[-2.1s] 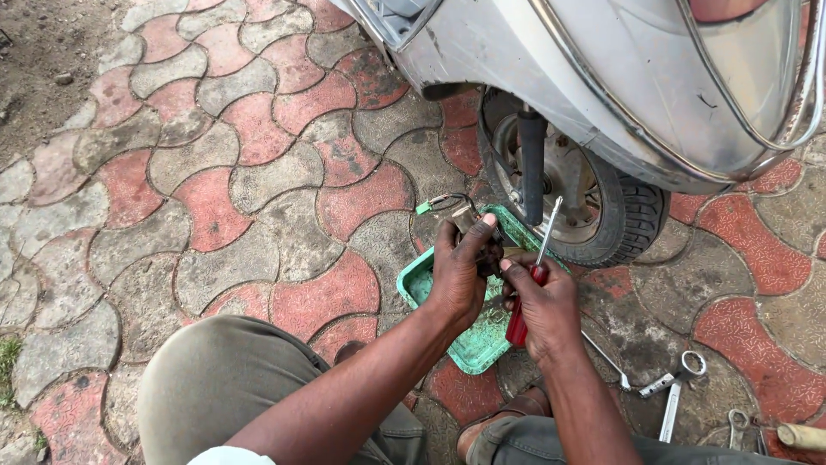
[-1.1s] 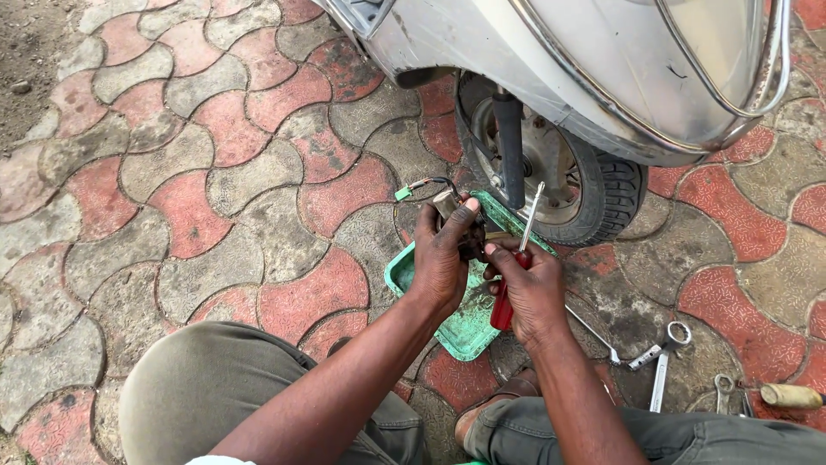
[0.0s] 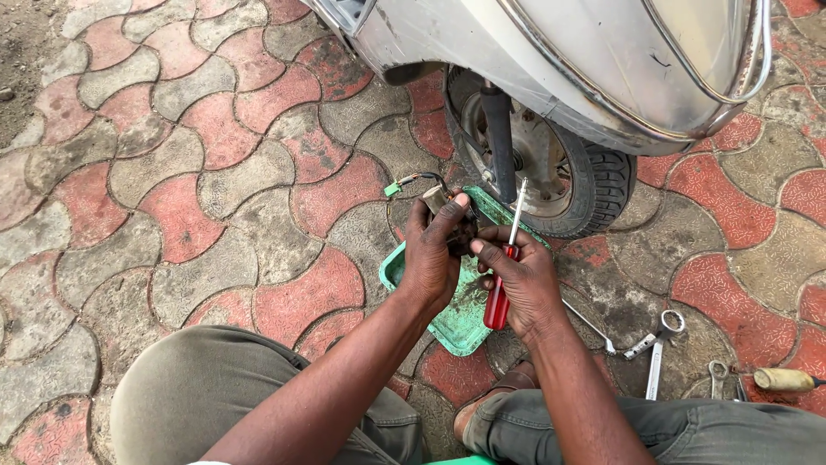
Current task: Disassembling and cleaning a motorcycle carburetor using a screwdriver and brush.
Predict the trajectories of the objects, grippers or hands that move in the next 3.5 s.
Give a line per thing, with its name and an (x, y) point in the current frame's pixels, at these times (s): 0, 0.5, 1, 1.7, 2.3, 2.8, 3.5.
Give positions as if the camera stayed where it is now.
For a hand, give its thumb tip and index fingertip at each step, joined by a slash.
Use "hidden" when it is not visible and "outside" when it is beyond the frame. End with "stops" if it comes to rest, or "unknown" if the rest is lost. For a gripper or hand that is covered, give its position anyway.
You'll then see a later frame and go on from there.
carburetor with green wire connector: (453, 223) (454, 222) (413, 196) (468, 195) (471, 214) (411, 213) (420, 216)
red-handled screwdriver: (508, 254) (508, 258) (485, 291) (495, 251) (495, 261) (509, 265) (590, 353)
left hand: (460, 204)/(452, 195) (460, 203)/(452, 195) (412, 167)/(405, 170) (438, 165)/(467, 179) (464, 190)/(445, 189) (443, 214)/(432, 208) (427, 196)/(429, 197)
right hand: (477, 246)/(486, 238) (478, 243)/(481, 238) (469, 294)/(472, 294) (460, 241)/(486, 209) (494, 233)/(492, 233) (479, 254)/(487, 241) (517, 282)/(518, 279)

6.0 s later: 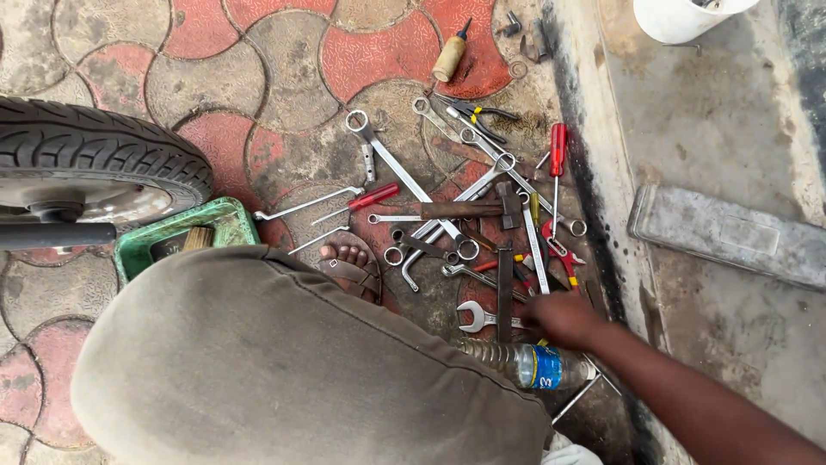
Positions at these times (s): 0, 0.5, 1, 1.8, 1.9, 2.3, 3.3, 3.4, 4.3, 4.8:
thin metal pick: hidden hidden (367, 168) outside hidden hidden hidden hidden hidden hidden
right hand: (535, 319)/(525, 312) (517, 355)/(519, 349) (366, 198)/(353, 196) outside outside outside outside outside outside outside

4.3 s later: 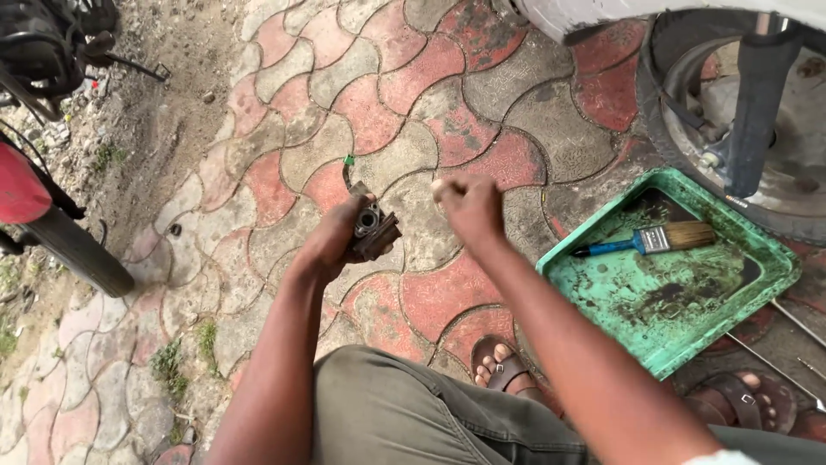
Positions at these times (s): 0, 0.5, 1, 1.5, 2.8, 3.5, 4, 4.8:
carburetor with green wire connector: (370, 226) (373, 230) (369, 220) (375, 223) (352, 208) (360, 200) (399, 195) (428, 191)
thin metal pick: hidden hidden hidden hidden (385, 212) (398, 221) (407, 226) (453, 170)
left hand: (363, 195)/(377, 221) (368, 195)/(386, 219) (356, 185)/(377, 205) (362, 187)/(381, 208) (327, 181)/(341, 194) (326, 178)/(348, 194) (362, 170)/(382, 188) (385, 149)/(413, 176)
right hand: (435, 205)/(427, 212) (415, 215)/(412, 221) (393, 229)/(392, 239) (395, 231)/(391, 244) (396, 200)/(403, 218) (404, 221)/(416, 238) (413, 207)/(425, 214) (457, 158)/(444, 161)

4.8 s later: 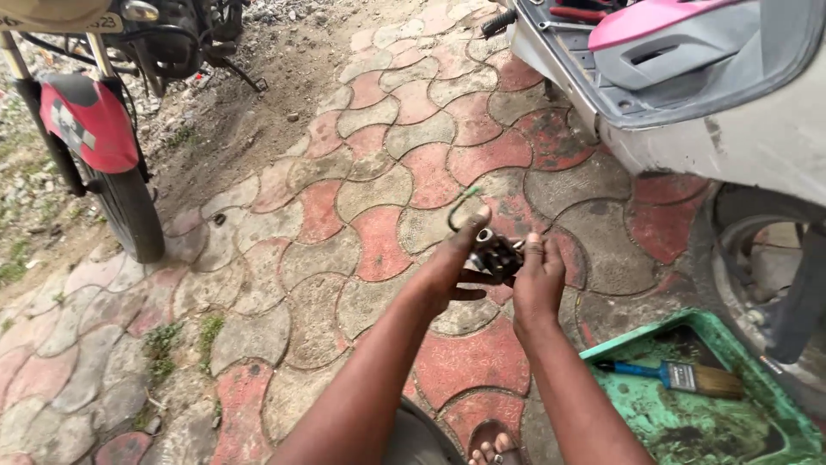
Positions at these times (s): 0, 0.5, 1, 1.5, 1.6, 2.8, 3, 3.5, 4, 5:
carburetor with green wire connector: (494, 256) (499, 263) (466, 256) (462, 259) (465, 257) (444, 230) (443, 227) (439, 230) (439, 230) (450, 262)
thin metal pick: (519, 245) (502, 257) (483, 270) hidden hidden hidden hidden (472, 234) (466, 246) (478, 254)
left hand: (476, 211)/(483, 240) (465, 206)/(492, 237) (472, 213)/(480, 244) (463, 219)/(477, 244) (460, 222)/(477, 244) (426, 201)/(447, 207) (422, 204)/(446, 209) (418, 208)/(450, 210) (417, 206)/(454, 207) (459, 226)/(465, 246)
right hand: (526, 236)/(512, 235) (535, 222)/(526, 234) (498, 266)/(498, 265) (478, 266)/(493, 274) (501, 239)/(512, 255) (467, 266)/(475, 281) (468, 254)/(478, 267) (461, 244)/(461, 250) (463, 252)/(459, 267) (498, 260)/(504, 260)

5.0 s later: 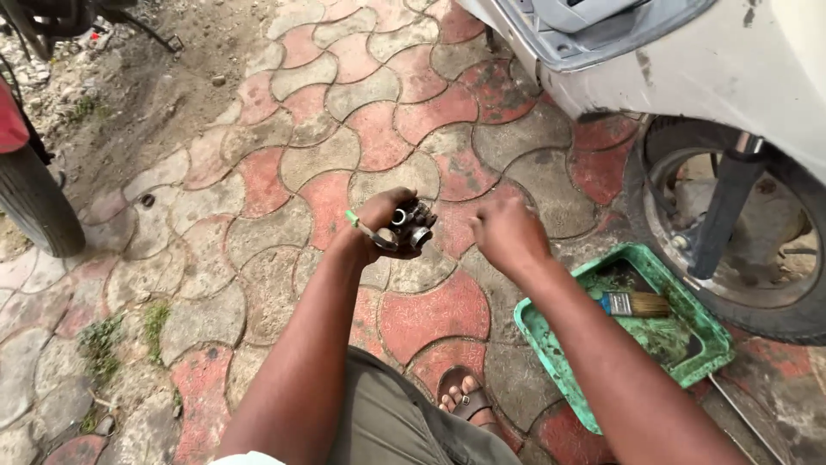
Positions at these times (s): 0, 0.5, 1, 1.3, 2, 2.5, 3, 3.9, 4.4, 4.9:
carburetor with green wire connector: (408, 226) (418, 221) (421, 227) (421, 228) (424, 227) (427, 244) (423, 246) (429, 248) (425, 253) (424, 263)
thin metal pick: (435, 215) (442, 219) (442, 222) (447, 224) hidden hidden hidden (446, 232) hidden hidden
left hand: (413, 188)/(421, 208) (417, 190)/(423, 208) (423, 190)/(429, 211) (419, 190)/(426, 210) (429, 179)/(438, 213) (427, 174)/(446, 233) (427, 173)/(446, 238) (438, 178)/(438, 234) (448, 192)/(444, 248) (460, 201)/(450, 259)
right hand: (456, 219)/(462, 218) (451, 220)/(459, 222) (451, 224)/(454, 232) (458, 225)/(458, 240) (476, 201)/(479, 217) (456, 205)/(458, 202) (449, 218)/(463, 219) (453, 222)/(463, 229) (451, 239)/(455, 253) (442, 249)/(450, 261)

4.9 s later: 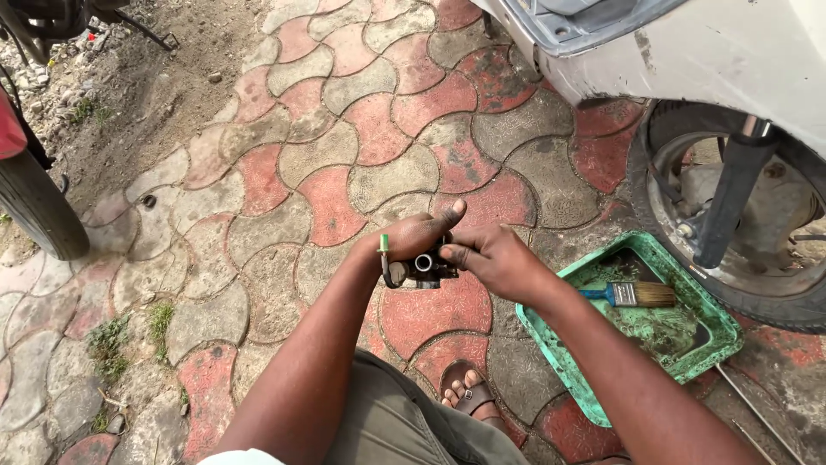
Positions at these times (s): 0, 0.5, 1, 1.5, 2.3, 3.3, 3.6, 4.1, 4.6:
carburetor with green wire connector: (426, 265) (427, 271) (411, 244) (421, 175) (419, 186) (413, 182) (430, 184) (423, 177) (435, 186)
thin metal pick: hidden hidden (447, 262) (444, 235) (440, 190) (444, 199) (445, 189) (430, 207) hidden
left hand: (462, 201)/(453, 260) (470, 209)/(449, 268) (422, 181)/(430, 232) (400, 167)/(425, 173) (392, 168)/(397, 182) (389, 171)/(416, 167) (400, 171)/(428, 166) (392, 165)/(408, 164) (406, 167)/(427, 167)
right hand: (444, 251)/(452, 262) (439, 264)/(452, 263) (456, 270)/(465, 269) (477, 248)/(475, 242) (449, 193)/(450, 189) (447, 211)/(444, 200) (443, 202)/(449, 199) (438, 210)/(445, 212) (443, 199)/(451, 195)

